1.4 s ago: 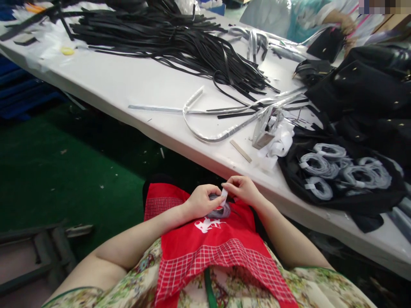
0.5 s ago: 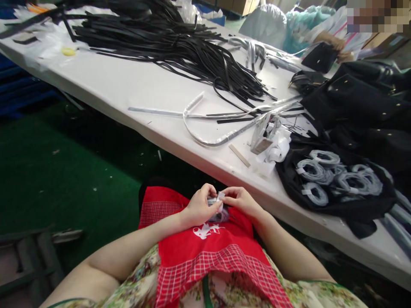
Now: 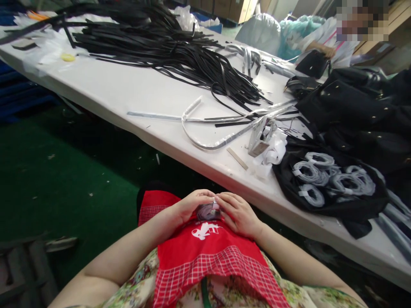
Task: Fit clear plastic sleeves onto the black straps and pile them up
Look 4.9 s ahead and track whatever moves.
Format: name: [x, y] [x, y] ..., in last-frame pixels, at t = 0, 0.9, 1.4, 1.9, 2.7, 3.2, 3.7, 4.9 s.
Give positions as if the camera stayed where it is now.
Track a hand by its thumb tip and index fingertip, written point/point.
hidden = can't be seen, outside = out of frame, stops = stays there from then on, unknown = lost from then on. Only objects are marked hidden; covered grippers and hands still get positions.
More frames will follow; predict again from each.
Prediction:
black strap in clear sleeve: [209, 210] [213, 201] [212, 183] [203, 181] [342, 164] [336, 154] stops
black strap in clear sleeve: [220, 144] [220, 144] [220, 144] [220, 144] [218, 145] [249, 181] [216, 192] [178, 218]
left hand: [216, 204]/[217, 200] [222, 201]/[218, 196] [214, 187]/[213, 180] [213, 187]/[211, 182] [201, 149]/[204, 145] [231, 235]/[226, 235] [218, 196]/[210, 206] [194, 215]/[187, 228]
right hand: [222, 217]/[212, 202] [263, 147]/[262, 154] [216, 187]/[217, 193] [210, 190]/[209, 192] [328, 163]/[335, 158] [246, 136]/[240, 132] [224, 198]/[216, 194] [204, 212]/[195, 193]

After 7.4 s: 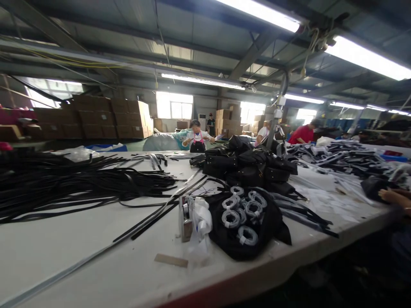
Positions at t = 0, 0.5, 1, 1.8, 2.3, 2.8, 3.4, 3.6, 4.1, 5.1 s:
thin stack of paper strips: [171, 260] [171, 260] [171, 260] [171, 260] [171, 260] [168, 262] [169, 262] [169, 261] [167, 253] hidden

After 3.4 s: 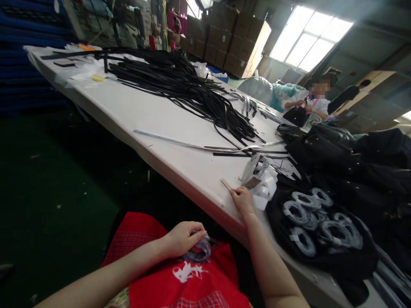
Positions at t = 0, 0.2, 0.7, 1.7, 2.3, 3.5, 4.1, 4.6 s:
black strap in clear sleeve: [198, 249] [198, 248] [197, 248] [198, 246] [201, 251] [204, 249] [205, 239] [203, 236]
left hand: [206, 233]/[205, 241] [206, 232]/[205, 240] [205, 234]/[204, 239] [203, 227]/[206, 235] [205, 239]/[209, 245] [210, 239]/[204, 231] [212, 235]/[212, 230] [208, 231]/[208, 225]
right hand: [231, 190]/[231, 191] [232, 189]/[231, 191] [234, 184]/[234, 186] [212, 261]/[215, 266] [205, 238]/[208, 244] [208, 238]/[208, 239] [225, 236]/[217, 221] unknown

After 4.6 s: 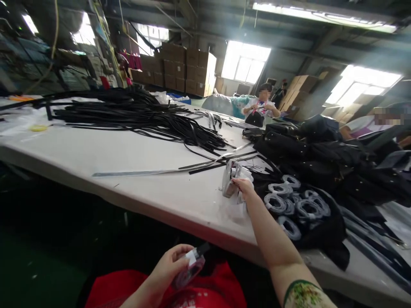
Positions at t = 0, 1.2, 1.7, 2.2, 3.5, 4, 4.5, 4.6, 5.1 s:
black strap in clear sleeve: [191, 266] [186, 233] [206, 225] [253, 189] hidden hidden hidden hidden [292, 191]
thin stack of paper strips: hidden hidden hidden hidden [162, 241] [147, 240] [123, 239] [110, 233] [189, 240]
left hand: [194, 258]/[195, 251] [189, 239]/[187, 230] [200, 252]/[207, 237] [131, 282]/[137, 273] unknown

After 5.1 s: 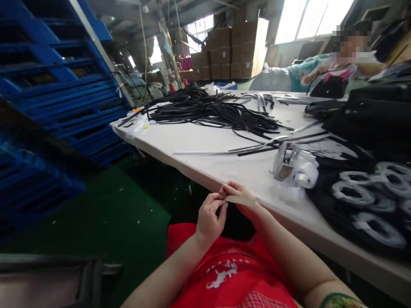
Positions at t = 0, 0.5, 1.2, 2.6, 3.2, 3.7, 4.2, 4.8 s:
thin stack of paper strips: [240, 201] [251, 178] [238, 179] [256, 177] [260, 178] [262, 177] [260, 172] [257, 174]
left hand: [225, 204]/[228, 203] [245, 183]/[244, 183] [244, 179]/[244, 182] [261, 174]/[259, 180] [265, 193]/[253, 189] [265, 191]/[255, 190] [263, 182]/[255, 183] [259, 179]/[253, 182]
right hand: [223, 186]/[224, 191] [251, 177]/[251, 183] [240, 185]/[237, 190] [257, 181]/[258, 187] [257, 180]/[259, 185] [260, 181]/[258, 184] [259, 174]/[257, 179] [257, 173]/[255, 179]

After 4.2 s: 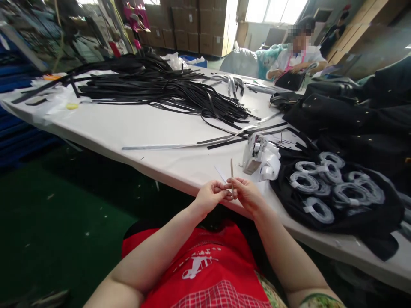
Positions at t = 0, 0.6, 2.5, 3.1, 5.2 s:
black strap in clear sleeve: [202, 144] [202, 144] [195, 245] [183, 243] [200, 202]
left hand: [235, 191]/[227, 190] [230, 186]/[224, 187] [196, 254]/[184, 274] [152, 281]/[151, 286] unknown
right hand: [231, 180]/[229, 184] [229, 178]/[226, 183] [204, 225]/[209, 228] [220, 222]/[214, 219] [197, 217]/[197, 210]

